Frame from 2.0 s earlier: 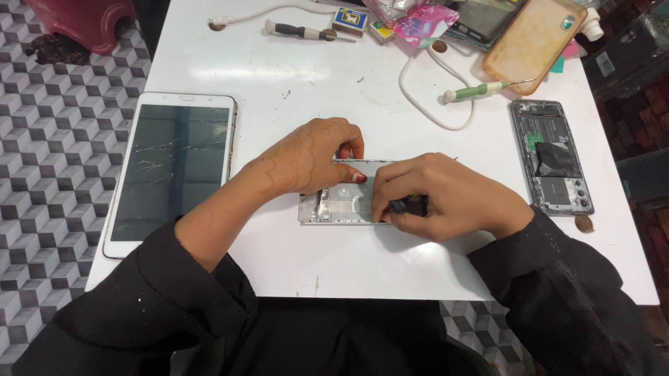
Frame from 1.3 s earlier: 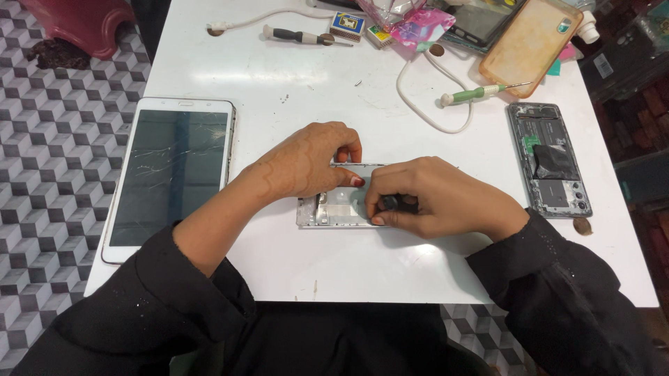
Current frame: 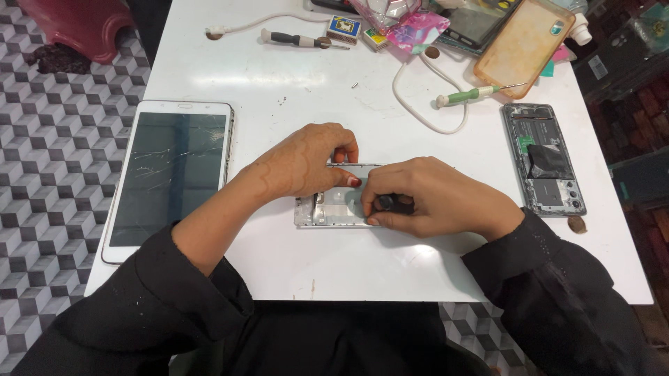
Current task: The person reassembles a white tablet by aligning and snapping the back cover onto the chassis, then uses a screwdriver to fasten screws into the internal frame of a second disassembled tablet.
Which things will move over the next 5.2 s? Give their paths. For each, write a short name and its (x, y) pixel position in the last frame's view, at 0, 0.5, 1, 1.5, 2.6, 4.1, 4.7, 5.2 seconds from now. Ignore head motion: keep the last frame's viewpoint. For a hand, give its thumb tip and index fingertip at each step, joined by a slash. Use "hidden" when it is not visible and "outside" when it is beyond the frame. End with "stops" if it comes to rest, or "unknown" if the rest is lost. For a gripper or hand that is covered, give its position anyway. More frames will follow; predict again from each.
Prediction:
black and green precision screwdriver: (403, 200) (404, 198) (465, 155) (430, 142) (397, 172) (389, 191) (389, 206) (389, 200)
left hand: (355, 188)/(346, 166) (357, 187)/(347, 166) (358, 189)/(346, 166) (360, 190)/(348, 167) (358, 216)/(348, 168) (357, 215)/(350, 166) (352, 214)/(348, 170) (354, 224)/(351, 167)
right hand: (378, 223)/(372, 212) (378, 220)/(372, 211) (494, 141)/(451, 139) (469, 97)/(449, 118) (385, 199)/(405, 126) (380, 215)/(377, 156) (391, 219)/(395, 181) (393, 210)/(395, 178)

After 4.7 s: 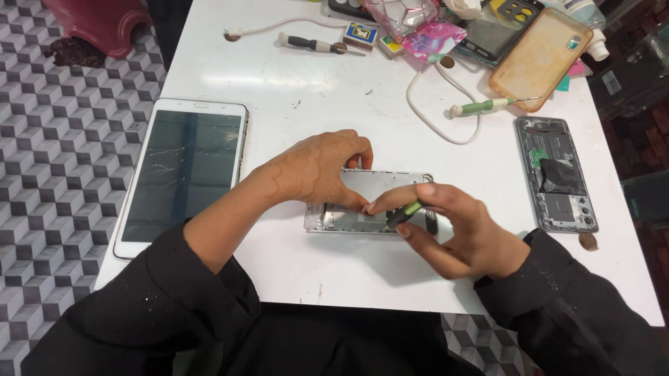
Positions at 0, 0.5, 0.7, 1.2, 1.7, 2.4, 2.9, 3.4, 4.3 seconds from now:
black and green precision screwdriver: (403, 213) (403, 207) (402, 220) (405, 224) (409, 228) (412, 216) (413, 221) (420, 225) (416, 229)
left hand: (362, 218)/(360, 174) (364, 228)/(363, 171) (362, 231)/(365, 171) (372, 150)/(356, 140) (373, 213)/(376, 177) (375, 220)/(389, 163) (376, 222)/(391, 163) (375, 221)/(395, 183) (366, 209)/(384, 189)
right hand: (403, 226)/(413, 189) (405, 216)/(413, 186) (389, 230)/(409, 194) (386, 245)/(412, 202) (391, 256)/(420, 217) (390, 234)/(427, 193) (389, 242)/(434, 207) (407, 252)/(445, 214) (396, 256)/(432, 222)

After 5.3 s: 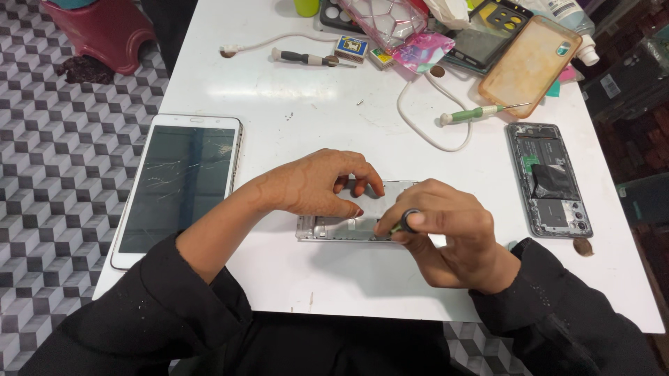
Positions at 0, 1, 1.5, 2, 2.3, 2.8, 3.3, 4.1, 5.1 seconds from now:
black and green precision screwdriver: (396, 227) (394, 227) (398, 226) (390, 227) (382, 210) (429, 186) (413, 172) (402, 134) (406, 171)
left hand: (356, 220)/(375, 201) (258, 123)/(273, 113) (264, 122)/(280, 116) (280, 119)/(282, 123) (281, 130)/(285, 128) (326, 131)/(329, 131) (371, 146)/(371, 153) (360, 144)/(365, 143) (356, 169)/(354, 162)
right hand: (391, 229)/(408, 210) (383, 258)/(422, 213) (390, 227)/(417, 211) (375, 244)/(407, 210) (370, 229)/(399, 185) (418, 186)/(464, 144) (381, 166)/(389, 148) (367, 138)/(367, 131) (405, 182)/(387, 173)

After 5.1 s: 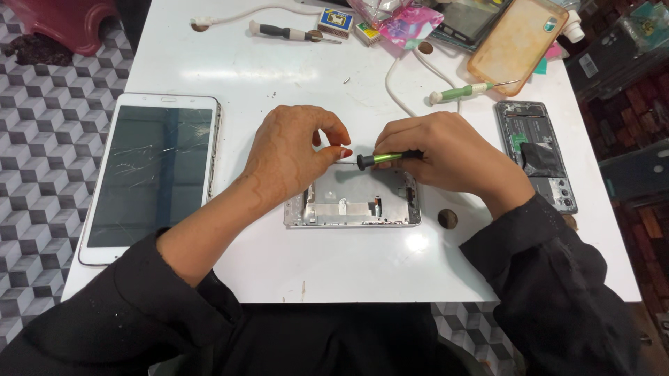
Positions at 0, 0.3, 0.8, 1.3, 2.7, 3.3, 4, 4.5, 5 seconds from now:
black and green precision screwdriver: (397, 156) (394, 160) (395, 159) (471, 70) (411, 110) (401, 126) (391, 131) stops
left hand: (344, 154)/(342, 146) (349, 156)/(341, 149) (354, 183)/(344, 155) (358, 201)/(351, 163) (360, 204)/(352, 165) (361, 202)/(351, 167) (360, 201)/(359, 166) (364, 200)/(365, 178) (366, 197)/(359, 181)
right hand: (396, 168)/(377, 158) (400, 168)/(379, 159) (400, 166)/(379, 157) (474, 63)/(454, 74) (410, 100)/(446, 71) (388, 135)/(434, 91) (389, 139)/(415, 102) (394, 134)/(422, 98) (386, 134)/(416, 93)

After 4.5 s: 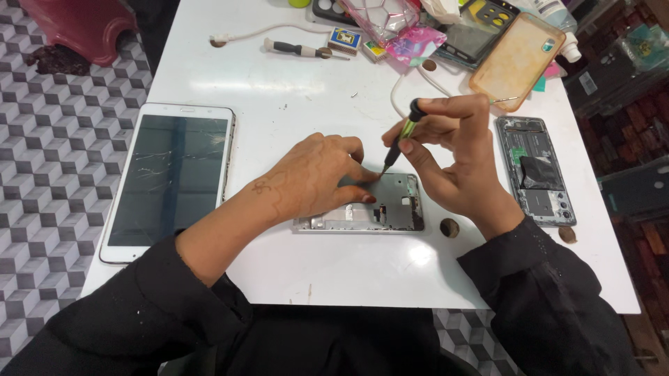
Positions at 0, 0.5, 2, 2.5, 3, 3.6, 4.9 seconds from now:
right hand: (402, 144)/(429, 111) (394, 143)/(424, 107) (397, 150)/(428, 106) (406, 147)/(435, 107) (412, 141)/(442, 117) (417, 140)/(445, 120) (414, 142)/(434, 118)

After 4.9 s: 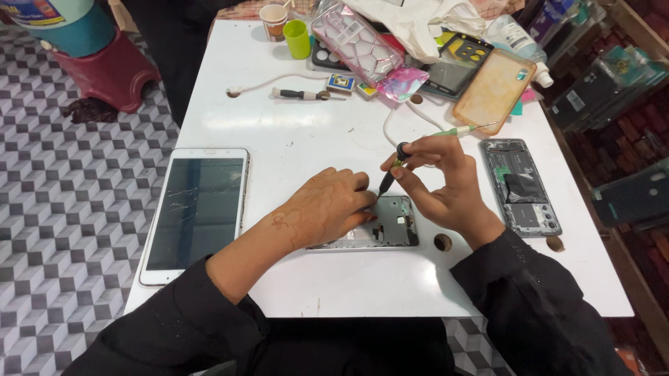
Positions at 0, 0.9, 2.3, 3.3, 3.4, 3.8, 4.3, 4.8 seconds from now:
black and green precision screwdriver: (392, 172) (391, 170) (392, 170) (397, 164) (396, 164) (395, 166) (403, 160) (402, 163)
left hand: (370, 219)/(369, 206) (273, 171)/(286, 148) (334, 204)/(367, 207) (279, 163)/(294, 157) (280, 163)/(295, 157) (289, 162)/(296, 164) (296, 169)/(304, 154) (340, 162)/(345, 159)
right hand: (398, 168)/(411, 147) (398, 167)/(411, 146) (386, 163)/(417, 140) (389, 154)/(423, 134) (388, 154)/(423, 133) (387, 156)/(417, 134) (401, 146)/(429, 128) (378, 164)/(394, 132)

